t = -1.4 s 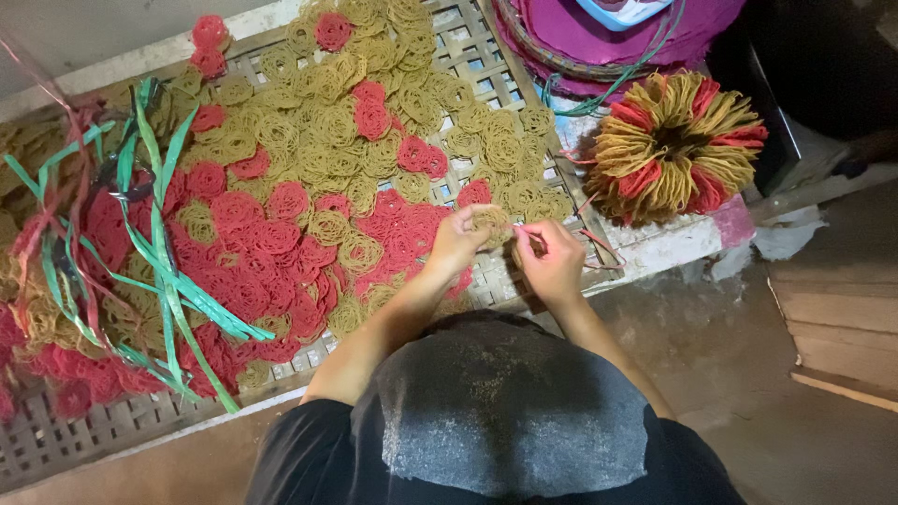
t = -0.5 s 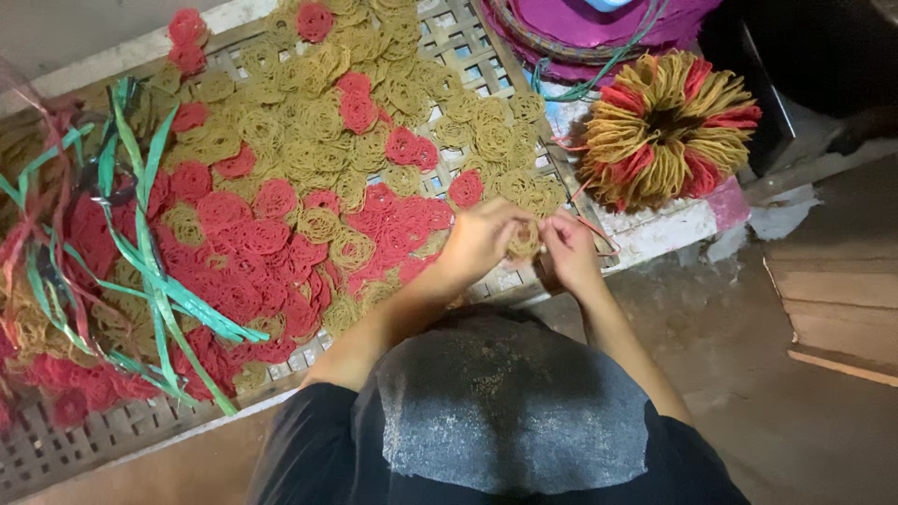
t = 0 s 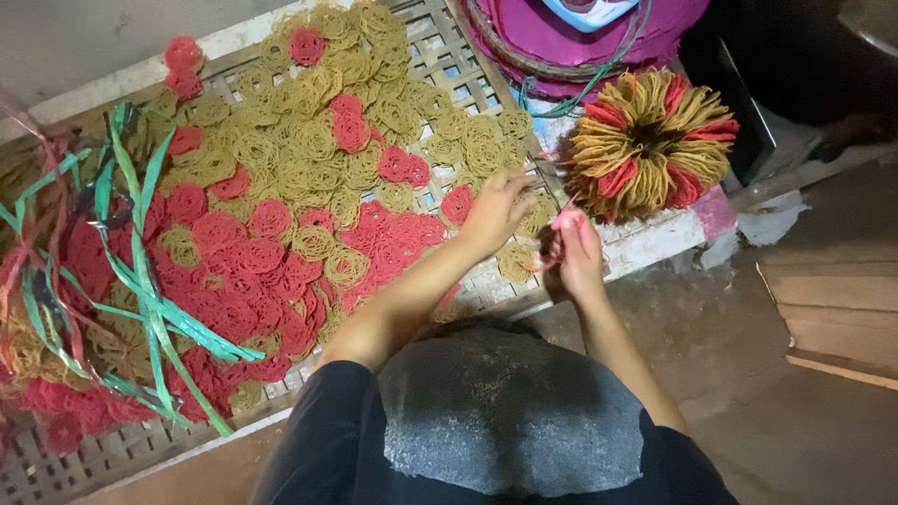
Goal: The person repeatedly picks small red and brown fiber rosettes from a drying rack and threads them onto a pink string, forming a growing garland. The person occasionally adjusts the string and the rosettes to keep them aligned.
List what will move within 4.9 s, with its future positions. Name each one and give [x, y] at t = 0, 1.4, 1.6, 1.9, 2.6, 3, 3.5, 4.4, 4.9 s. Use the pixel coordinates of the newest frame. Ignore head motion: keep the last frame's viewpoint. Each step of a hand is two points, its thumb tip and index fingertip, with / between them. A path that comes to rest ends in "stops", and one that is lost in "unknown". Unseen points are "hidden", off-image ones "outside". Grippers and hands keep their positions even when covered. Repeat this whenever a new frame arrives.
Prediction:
brown fiber rosette: [535, 215] [506, 229] [502, 233] [520, 250] hidden hidden hidden hidden hidden
brown fiber rosette: hidden hidden hidden hidden [536, 206] [520, 191] [503, 205] hidden hidden
left hand: [535, 207]/[537, 178] [502, 229]/[507, 206] [499, 226]/[510, 211] [521, 242]/[527, 231] [548, 208]/[553, 182] [533, 203]/[524, 188] [494, 193]/[502, 186] [491, 250]/[495, 210] [456, 205]/[466, 208]
right hand: [564, 211]/[554, 222] [508, 230]/[521, 235] [513, 228]/[520, 235] [539, 228]/[531, 244] [562, 228]/[547, 241] [549, 229]/[538, 237] [521, 219]/[526, 229] [544, 228]/[529, 233] [504, 234]/[499, 231]

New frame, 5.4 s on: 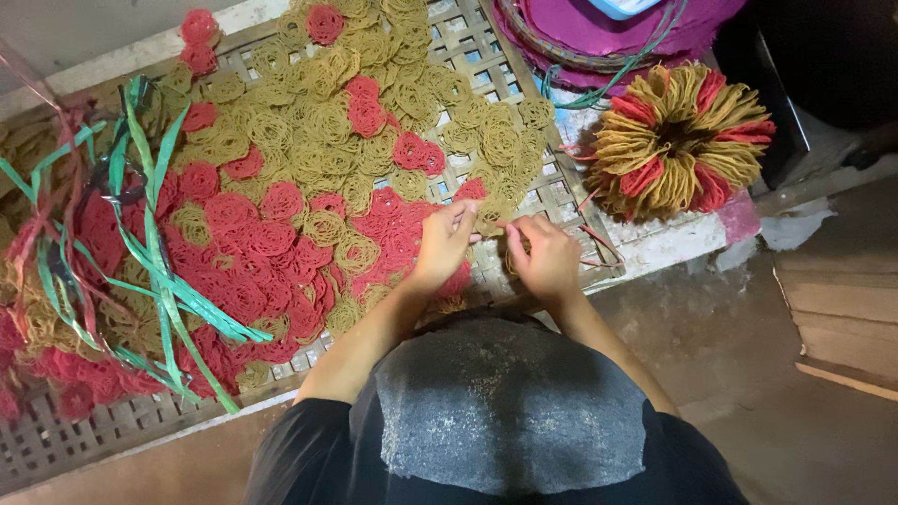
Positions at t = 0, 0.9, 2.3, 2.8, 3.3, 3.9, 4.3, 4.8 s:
left hand: [474, 207]/[485, 203] [502, 225]/[505, 220] [502, 186]/[508, 171] [496, 198]/[506, 187] [496, 206]/[505, 190] [495, 227]/[506, 201] [491, 218]/[495, 199] [497, 229]/[500, 207]
right hand: [511, 228]/[508, 227] [515, 230]/[516, 228] [536, 218]/[531, 211] [518, 215]/[518, 211] [516, 218]/[521, 216] [533, 216]/[534, 215] [519, 223]/[521, 220] [513, 222]/[517, 219]

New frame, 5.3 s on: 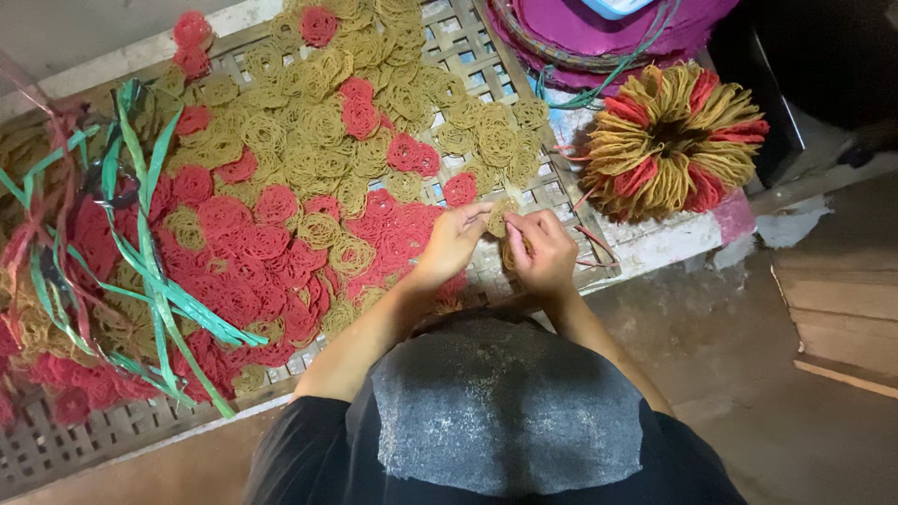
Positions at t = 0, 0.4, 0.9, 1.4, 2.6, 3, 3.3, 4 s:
brown fiber rosette: hidden hidden hidden hidden [479, 137] [489, 188] [491, 205] [490, 211]
left hand: [488, 217]/[499, 205] [499, 213]/[507, 206] [500, 226]/[505, 202] [492, 219]/[504, 203] [492, 146]/[494, 123] [474, 186]/[488, 179] [480, 199]/[495, 187] [487, 206]/[496, 200]
right hand: [512, 225]/[509, 215] [515, 223]/[513, 215] [518, 222]/[516, 213] [515, 223]/[515, 213] [535, 220]/[523, 209] [518, 205]/[519, 198] [509, 206]/[511, 201] [502, 213]/[504, 207]

